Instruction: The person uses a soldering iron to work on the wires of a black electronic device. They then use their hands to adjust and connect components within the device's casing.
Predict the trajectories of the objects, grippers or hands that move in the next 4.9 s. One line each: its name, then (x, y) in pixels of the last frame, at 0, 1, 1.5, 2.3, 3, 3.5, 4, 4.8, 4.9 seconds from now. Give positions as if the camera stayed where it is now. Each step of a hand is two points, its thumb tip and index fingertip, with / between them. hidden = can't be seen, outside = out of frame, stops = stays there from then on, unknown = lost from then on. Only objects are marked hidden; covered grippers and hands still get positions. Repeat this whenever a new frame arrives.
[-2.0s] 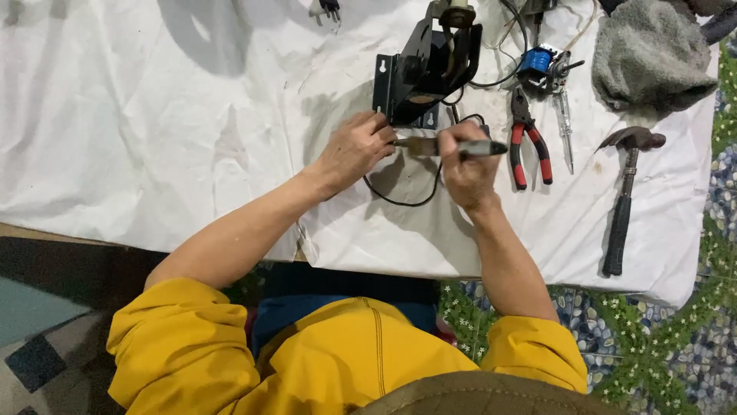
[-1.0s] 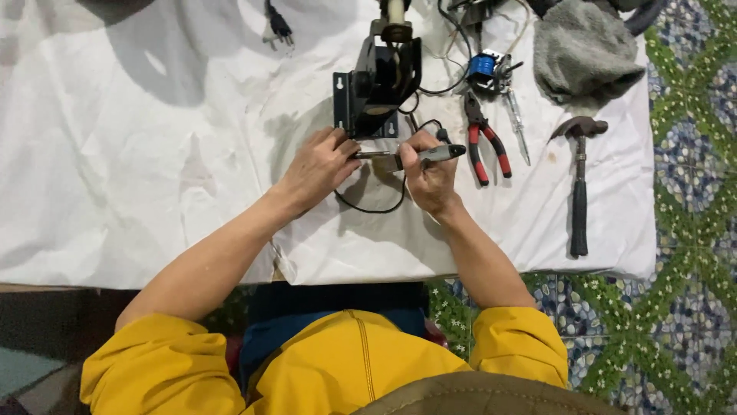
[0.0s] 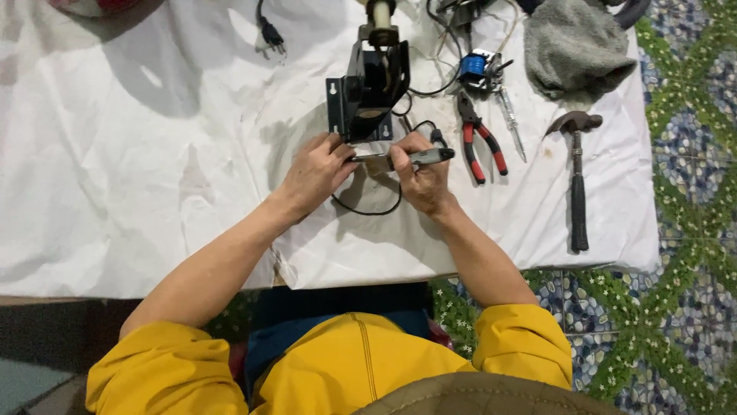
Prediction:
gray-handled paintbrush: (410, 159) (410, 160) (406, 155) (411, 155) (425, 148) (417, 154) (404, 157) (408, 157) (418, 155)
right hand: (393, 146)/(390, 158) (393, 149)/(390, 160) (393, 142)/(388, 154) (395, 141)/(392, 157) (408, 133)/(407, 145) (400, 136)/(399, 151) (388, 144)/(387, 157) (394, 146)/(392, 157) (402, 139)/(402, 150)

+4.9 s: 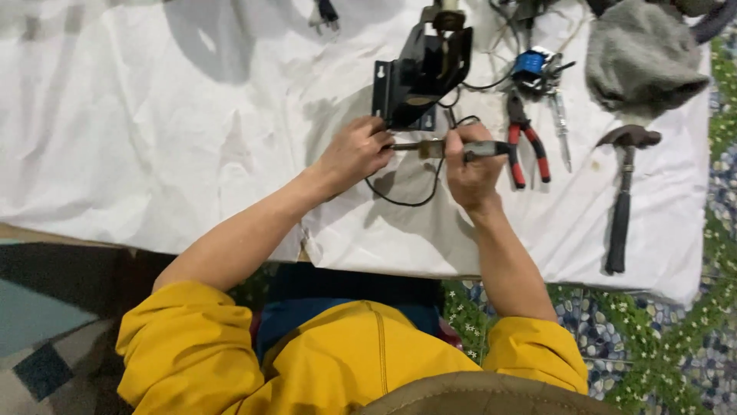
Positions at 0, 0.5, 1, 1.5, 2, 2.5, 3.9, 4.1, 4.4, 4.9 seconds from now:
gray-handled paintbrush: (465, 149) (435, 159) (460, 149) (460, 147) (436, 158) (460, 139) (443, 159) (444, 146) (453, 114) (472, 89)
short metal rod: (404, 146) (401, 146) (399, 144) (397, 141) (402, 140) (400, 141) (390, 140) (395, 139) (395, 132) (397, 124)
left hand: (395, 148)/(389, 142) (392, 151)/(387, 142) (390, 148)/(385, 142) (388, 147)/(385, 136) (389, 146)/(384, 139) (389, 144)/(384, 137) (388, 144)/(384, 137) (389, 143)/(384, 136) (382, 145)/(382, 128) (390, 131)/(384, 118)
right hand: (451, 130)/(448, 142) (418, 143)/(417, 156) (448, 131)/(442, 143) (447, 128)/(440, 139) (414, 141)/(415, 151) (453, 120)/(454, 134) (427, 143)/(424, 148) (431, 132)/(428, 146) (436, 104)/(436, 120) (458, 76)/(449, 87)

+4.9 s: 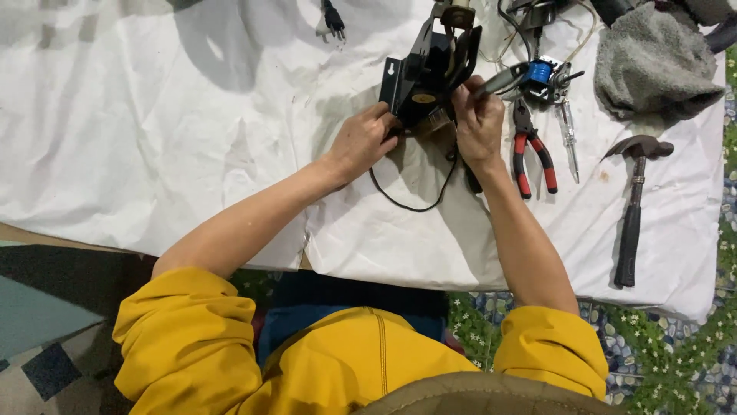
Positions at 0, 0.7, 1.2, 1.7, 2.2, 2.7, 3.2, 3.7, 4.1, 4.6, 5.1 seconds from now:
gray-handled paintbrush: (473, 96) (454, 125) (461, 131) (458, 134) (450, 135) (458, 136) (445, 138) (472, 123) (471, 129) (447, 138) (463, 131)
short metal rod: (402, 131) (403, 130) (413, 133) (413, 127) stops
right hand: (459, 83)/(451, 95) (430, 114)/(431, 123) (436, 119)/(438, 129) (440, 120)/(436, 126) (431, 120)/(429, 131) (443, 118)/(441, 128) (426, 123)/(426, 132) (461, 105)/(463, 119) (456, 110)/(453, 121) (425, 123)/(426, 136) (449, 111)/(448, 125)

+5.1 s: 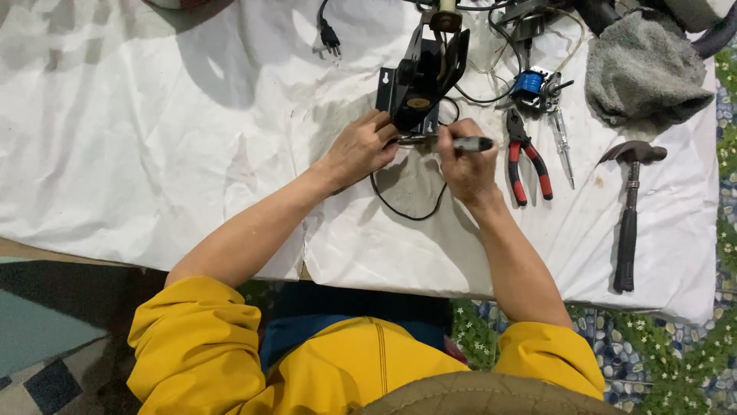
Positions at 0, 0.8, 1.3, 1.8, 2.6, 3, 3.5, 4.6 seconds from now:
gray-handled paintbrush: (456, 144) (457, 146) (506, 111) (479, 123) (447, 147) (442, 149) (462, 138) (444, 151)
short metal rod: (410, 139) (410, 139) (401, 134) (406, 139) (401, 144) (397, 150) (403, 149) (401, 146)
right hand: (441, 126)/(441, 139) (439, 129)/(437, 140) (491, 96)/(487, 107) (453, 114)/(455, 119) (429, 130)/(425, 145) (421, 133)/(424, 142) (444, 120)/(444, 135) (422, 137)/(422, 148)

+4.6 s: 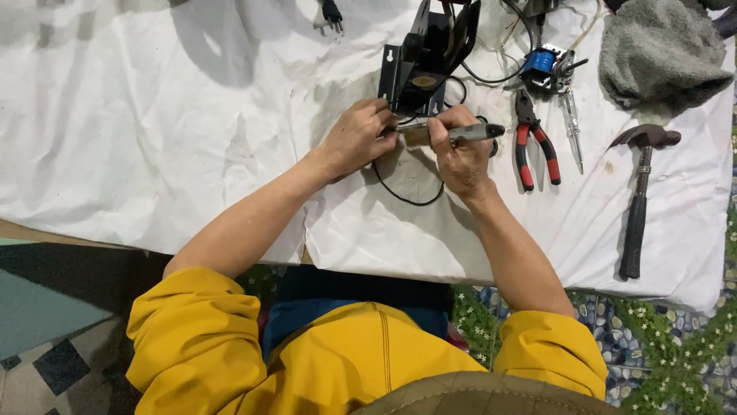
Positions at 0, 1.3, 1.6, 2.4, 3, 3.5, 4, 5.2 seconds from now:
gray-handled paintbrush: (454, 134) (454, 127) (471, 124) (450, 138) (442, 142) (471, 125) (476, 114) (442, 137)
right hand: (431, 118)/(430, 129) (434, 111)/(438, 124) (450, 105)/(453, 116) (429, 122)/(430, 133) (422, 127)/(424, 141) (456, 106)/(455, 120) (469, 96)/(471, 110) (418, 123)/(419, 127)

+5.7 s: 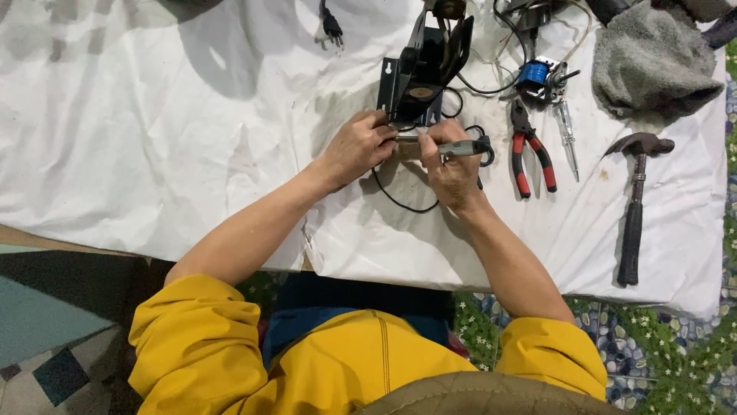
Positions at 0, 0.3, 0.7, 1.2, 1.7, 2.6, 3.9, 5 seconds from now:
gray-handled paintbrush: (444, 149) (463, 132) (467, 127) (458, 142) (438, 149) (457, 140) (442, 146) (454, 142)
right hand: (422, 132)/(423, 147) (452, 115)/(451, 128) (452, 111)/(454, 123) (441, 122)/(437, 135) (416, 134)/(417, 142) (440, 121)/(438, 135) (422, 132)/(421, 140) (433, 126)/(433, 138)

